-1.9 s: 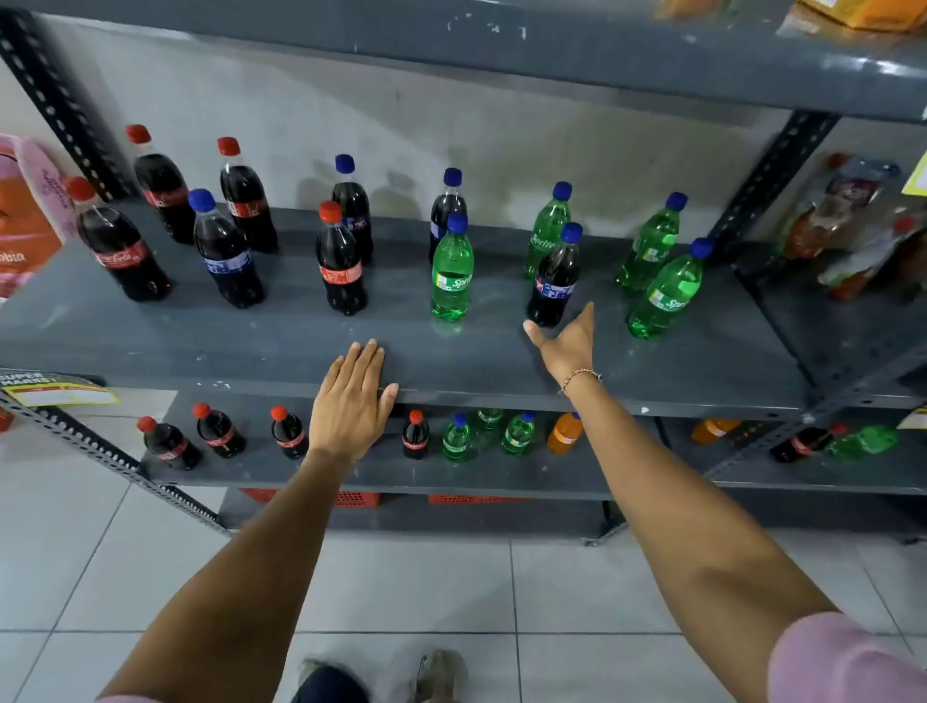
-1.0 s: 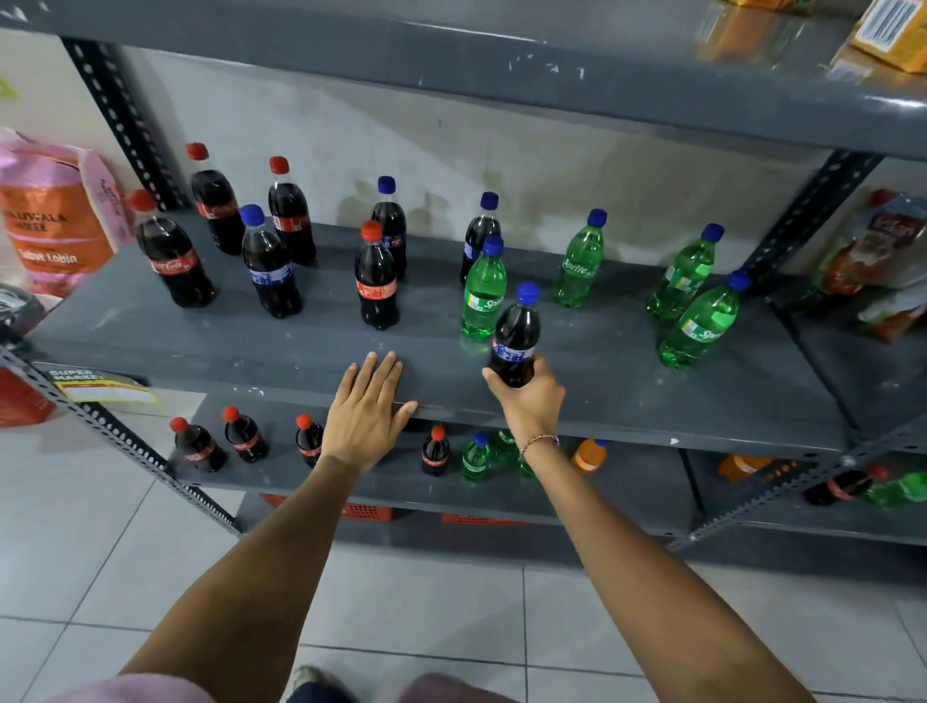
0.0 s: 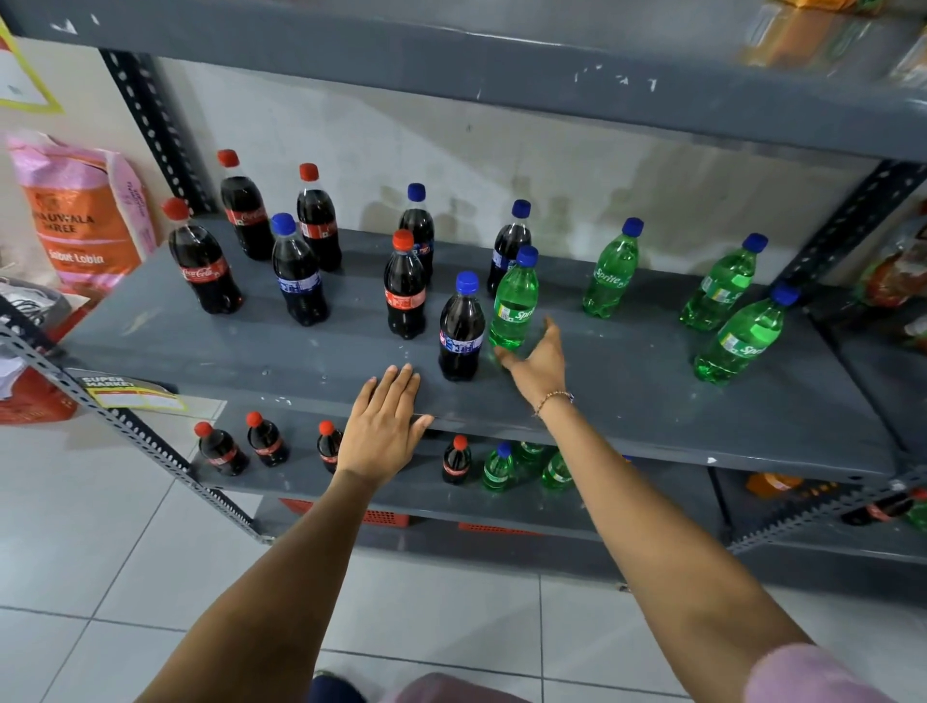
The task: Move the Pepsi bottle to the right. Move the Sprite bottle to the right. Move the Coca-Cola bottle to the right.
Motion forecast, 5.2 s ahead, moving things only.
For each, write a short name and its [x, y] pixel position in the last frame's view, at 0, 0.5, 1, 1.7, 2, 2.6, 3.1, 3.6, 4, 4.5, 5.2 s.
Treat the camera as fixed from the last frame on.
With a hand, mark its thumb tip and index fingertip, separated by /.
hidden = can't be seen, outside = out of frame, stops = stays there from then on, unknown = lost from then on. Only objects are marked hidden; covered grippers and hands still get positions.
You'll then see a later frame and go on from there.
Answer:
Pepsi bottle with blue cap: [462, 330] [462, 330] [462, 330] [462, 330] [462, 329] [513, 303] stops
green Sprite bottle: [514, 302] [547, 312] [617, 315] stops
Coca-Cola bottle with red cap: [404, 288] [404, 288] [404, 288] [404, 288] [404, 288] [404, 288] [404, 288] [404, 288] [401, 290] [408, 319] [415, 329]
left hand: [425, 407]/[404, 385] [426, 408]/[405, 385] [427, 408]/[406, 386] [429, 410]/[408, 384] [428, 410]/[407, 385] [427, 412]/[408, 381] [428, 411]/[409, 383] [348, 398]/[333, 365] [273, 383]/[262, 358] [247, 388]/[248, 359] [243, 387]/[244, 358]
right hand: [496, 350]/[542, 321] [523, 348]/[551, 330] [583, 351]/[613, 339] [498, 385]/[515, 348] [441, 376]/[468, 344] [484, 348]/[514, 328] [478, 347]/[513, 326] [429, 366]/[430, 345] [376, 335]/[416, 310] [383, 353]/[410, 344] [290, 345]/[303, 326]

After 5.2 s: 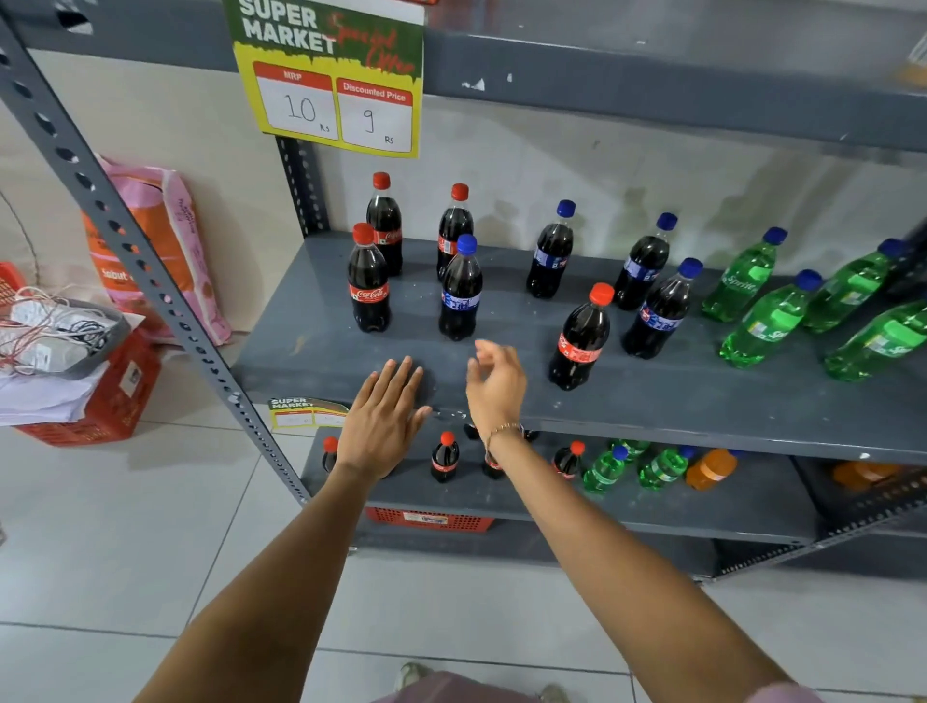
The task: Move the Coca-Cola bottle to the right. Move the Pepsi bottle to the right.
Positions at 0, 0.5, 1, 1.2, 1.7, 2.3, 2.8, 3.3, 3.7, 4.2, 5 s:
Coca-Cola bottle with red cap: [582, 339] [582, 339] [582, 339] [582, 339] [582, 339] [572, 336] [473, 302] [456, 295] stops
Pepsi bottle with blue cap: [461, 291] [460, 291] [524, 292] [541, 291] [540, 294] [540, 294] [540, 294] [540, 294] [540, 294] [555, 299] [552, 297]
right hand: [471, 360]/[478, 342] [440, 329]/[469, 321] [504, 326]/[538, 319] [515, 326]/[555, 322] [479, 379]/[504, 356] [542, 365]/[580, 356] [445, 342]/[483, 326] [440, 349]/[478, 325] [516, 333]/[560, 323] [535, 335]/[562, 324] [479, 355]/[495, 340]

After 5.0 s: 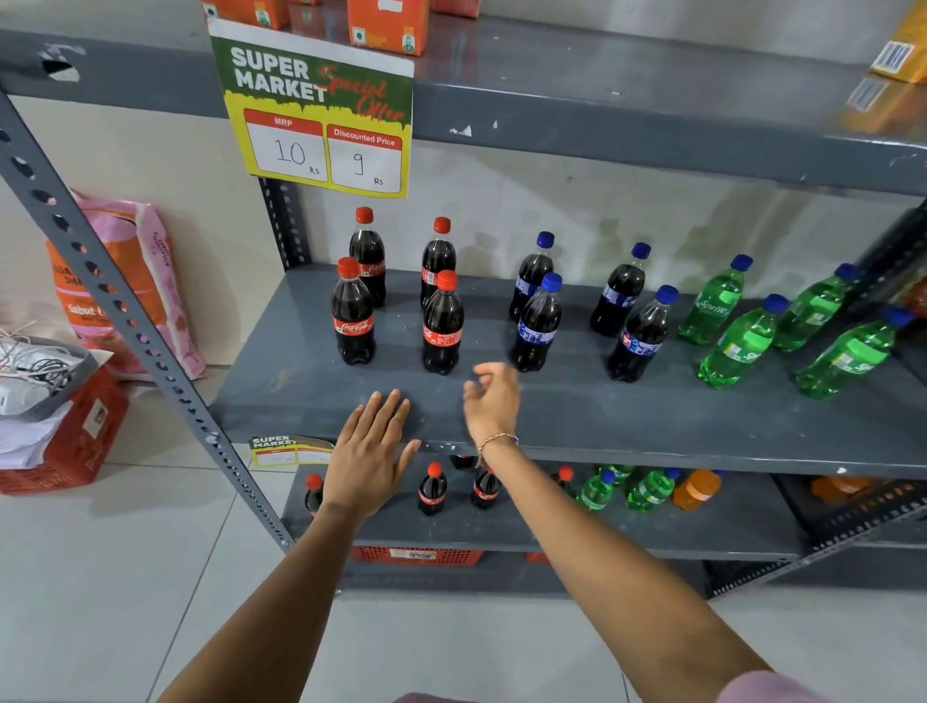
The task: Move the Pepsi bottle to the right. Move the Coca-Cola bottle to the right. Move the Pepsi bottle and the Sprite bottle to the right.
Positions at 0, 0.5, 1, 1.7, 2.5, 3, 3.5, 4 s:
left hand: [416, 440]/[398, 406] [415, 439]/[399, 406] [414, 439]/[398, 404] [470, 362]/[414, 320] [459, 365]/[424, 339] [538, 367]/[503, 343] [538, 359]/[513, 337] [653, 383]/[596, 345]
right hand: [467, 385]/[482, 369] [430, 367]/[453, 352] [442, 378]/[467, 350] [522, 371]/[552, 345] [527, 362]/[545, 339] [628, 359]/[654, 361] [617, 372]/[642, 350] [730, 375]/[765, 372]

